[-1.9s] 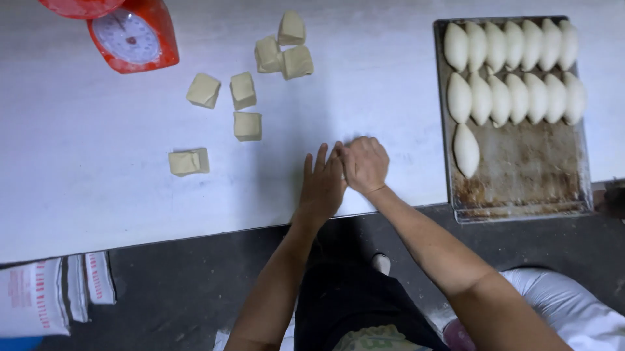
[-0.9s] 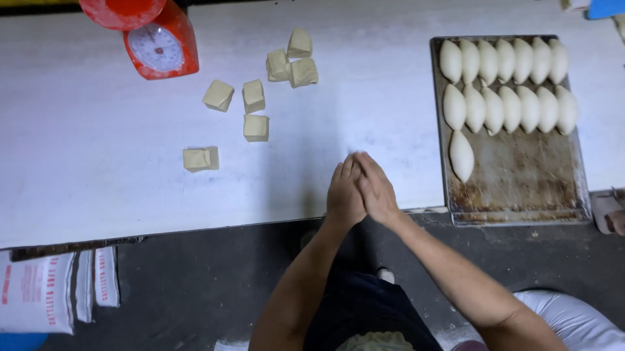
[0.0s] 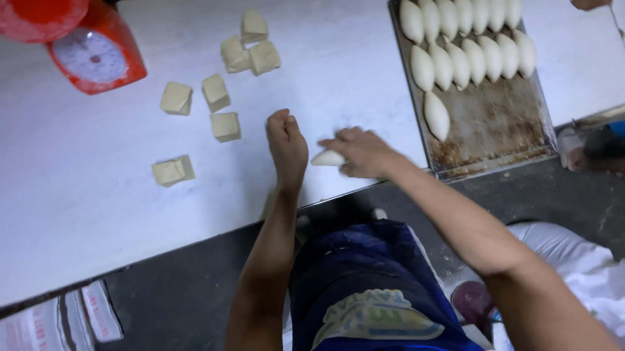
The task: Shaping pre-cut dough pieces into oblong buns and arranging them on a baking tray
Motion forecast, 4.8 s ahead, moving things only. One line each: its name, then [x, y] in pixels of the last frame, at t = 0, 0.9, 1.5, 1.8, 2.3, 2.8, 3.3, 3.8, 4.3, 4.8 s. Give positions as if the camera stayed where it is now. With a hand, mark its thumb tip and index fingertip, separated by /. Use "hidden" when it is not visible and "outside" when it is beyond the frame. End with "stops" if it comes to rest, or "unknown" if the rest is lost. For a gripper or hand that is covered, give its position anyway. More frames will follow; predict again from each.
pale dough piece: [334, 158] [449, 108] stops
pale dough piece: [226, 126] [226, 126] [226, 126] [226, 126] [323, 171] [323, 161] [323, 144] [322, 137] [312, 144] [316, 148]
left hand: [288, 120]/[286, 113] [436, 114]/[421, 100] [239, 130]/[227, 132] [233, 129]/[206, 132] [320, 172]/[315, 151] [299, 145]/[308, 143] [301, 126]/[322, 142] [324, 153]/[318, 154] [323, 176]/[308, 146] [304, 135]/[300, 129]
right hand: [344, 172]/[322, 147] [442, 109]/[444, 98] [328, 163]/[330, 144] [282, 146]/[289, 120] [311, 144]/[305, 147] [317, 175]/[319, 141] [340, 138]/[330, 140] [338, 165]/[333, 155] [324, 155]/[318, 149] [312, 141]/[312, 129]

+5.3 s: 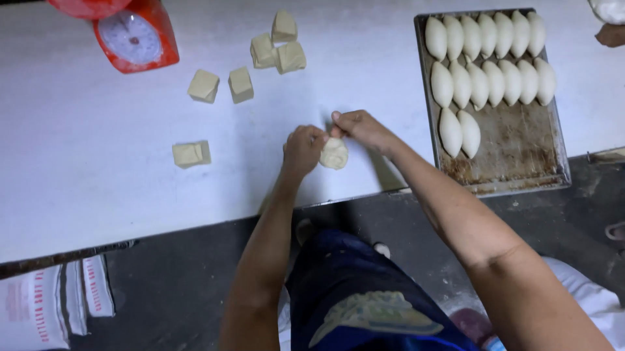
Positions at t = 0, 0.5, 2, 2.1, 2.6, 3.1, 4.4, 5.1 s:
left hand: [324, 137]/[321, 135] [323, 148]/[318, 131] [329, 163]/[321, 151] [326, 165]/[320, 146] [337, 161]/[325, 144] [336, 164]/[325, 143] [349, 158]/[347, 140] [314, 133]/[319, 130]
right hand: [330, 119]/[331, 133] [310, 114]/[321, 125] [326, 121]/[328, 141] [328, 129]/[331, 139] [332, 117]/[332, 144] [322, 129]/[325, 142] [345, 153]/[337, 133] [334, 160]/[323, 138]

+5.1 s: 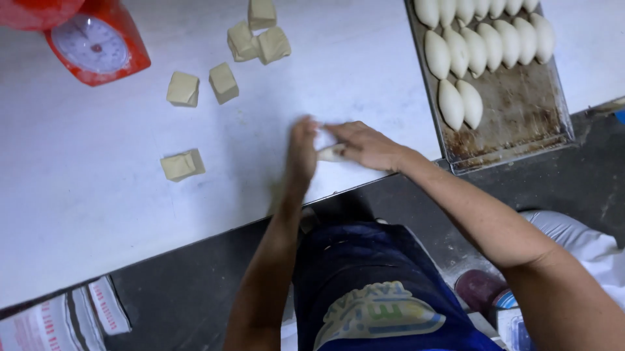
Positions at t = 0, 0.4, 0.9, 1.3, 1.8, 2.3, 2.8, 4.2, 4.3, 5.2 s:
pale dough piece: [335, 153] [412, 155] [497, 88] [483, 100] stops
pale dough piece: [183, 165] [183, 165] [183, 165] [183, 165] [278, 153] [312, 173] [335, 152] [325, 139] [324, 139] [330, 136]
left hand: [313, 123]/[318, 119] [339, 116]/[338, 109] [472, 119]/[483, 94] [255, 155]/[235, 145] [284, 156]/[259, 144] [280, 153]/[302, 153] [299, 127]/[324, 145] [338, 162]/[324, 136] [335, 166]/[323, 140] [318, 121]/[311, 113]
right hand: [340, 151]/[324, 128] [410, 167]/[399, 140] [493, 92]/[491, 75] [500, 86]/[505, 67] [316, 145]/[302, 153] [315, 177]/[313, 150] [333, 157]/[330, 141] [337, 148]/[333, 143] [340, 155]/[331, 145] [326, 129]/[323, 112]

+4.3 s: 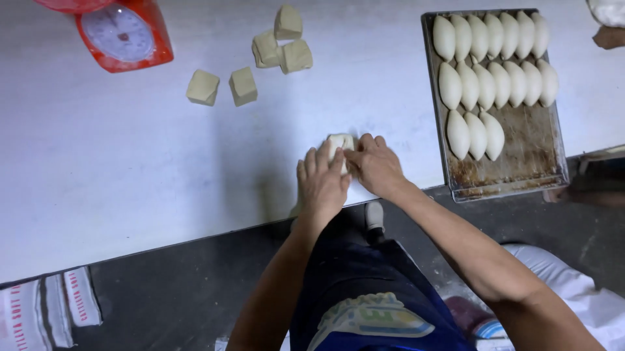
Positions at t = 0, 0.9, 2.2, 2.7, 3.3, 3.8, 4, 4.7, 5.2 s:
left hand: [347, 178]/[338, 151] [336, 131]/[329, 123] [332, 162]/[326, 143] [334, 163]/[330, 150] [337, 165]/[331, 143] [348, 159]/[340, 143] [346, 159]/[340, 135] [346, 158]/[340, 130] [347, 162]/[341, 136]
right hand: [353, 168]/[345, 157] [341, 141]/[340, 123] [324, 124]/[332, 132] [328, 124]/[337, 141] [336, 126]/[340, 133] [350, 114]/[345, 138] [345, 125]/[347, 131] [343, 127]/[344, 133] [344, 134]/[350, 137]

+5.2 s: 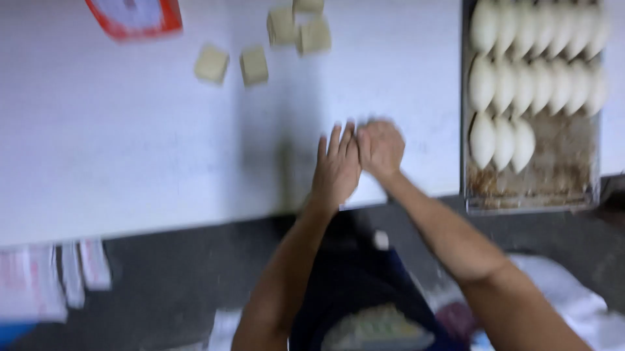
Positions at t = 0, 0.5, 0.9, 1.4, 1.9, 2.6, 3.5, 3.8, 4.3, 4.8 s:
pale dough piece: hidden hidden [388, 162] [371, 163] [355, 163] [535, 130] [537, 136] stops
pale dough piece: [314, 36] [314, 36] [314, 36] [314, 36] [314, 36] [314, 36] [320, 39] [393, 153] [394, 171] [385, 184]
left hand: [360, 161]/[357, 134] [362, 169]/[359, 142] [382, 171]/[373, 144] [379, 124]/[374, 131] [322, 112]/[318, 102] [509, 157]/[528, 135] [330, 55]/[308, 26] [393, 163]/[391, 122] [404, 211]/[383, 162] [352, 174]/[377, 167]
right hand: [360, 131]/[366, 134] [361, 141]/[361, 130] [403, 153]/[386, 129] [408, 116]/[378, 114] [368, 176]/[352, 152] [540, 133]/[537, 119] [431, 212]/[428, 205] [434, 154]/[416, 144] [390, 174]/[385, 158] [381, 196]/[380, 158]

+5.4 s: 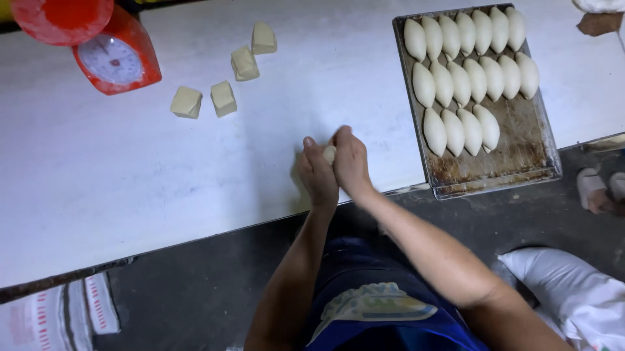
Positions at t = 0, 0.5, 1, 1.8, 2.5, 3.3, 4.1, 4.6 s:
left hand: [304, 132]/[327, 147] [323, 156]/[319, 160] [328, 179]/[310, 151] [306, 144]/[302, 136] [319, 152]/[308, 138] [316, 157]/[309, 146] [320, 153]/[313, 144] [325, 154]/[316, 138]
right hand: [347, 127]/[330, 150] [336, 172]/[333, 160] [338, 150]/[332, 145] [328, 137]/[326, 128] [314, 112]/[318, 134] [308, 122]/[313, 129] [307, 115]/[319, 128] [317, 120]/[324, 129]

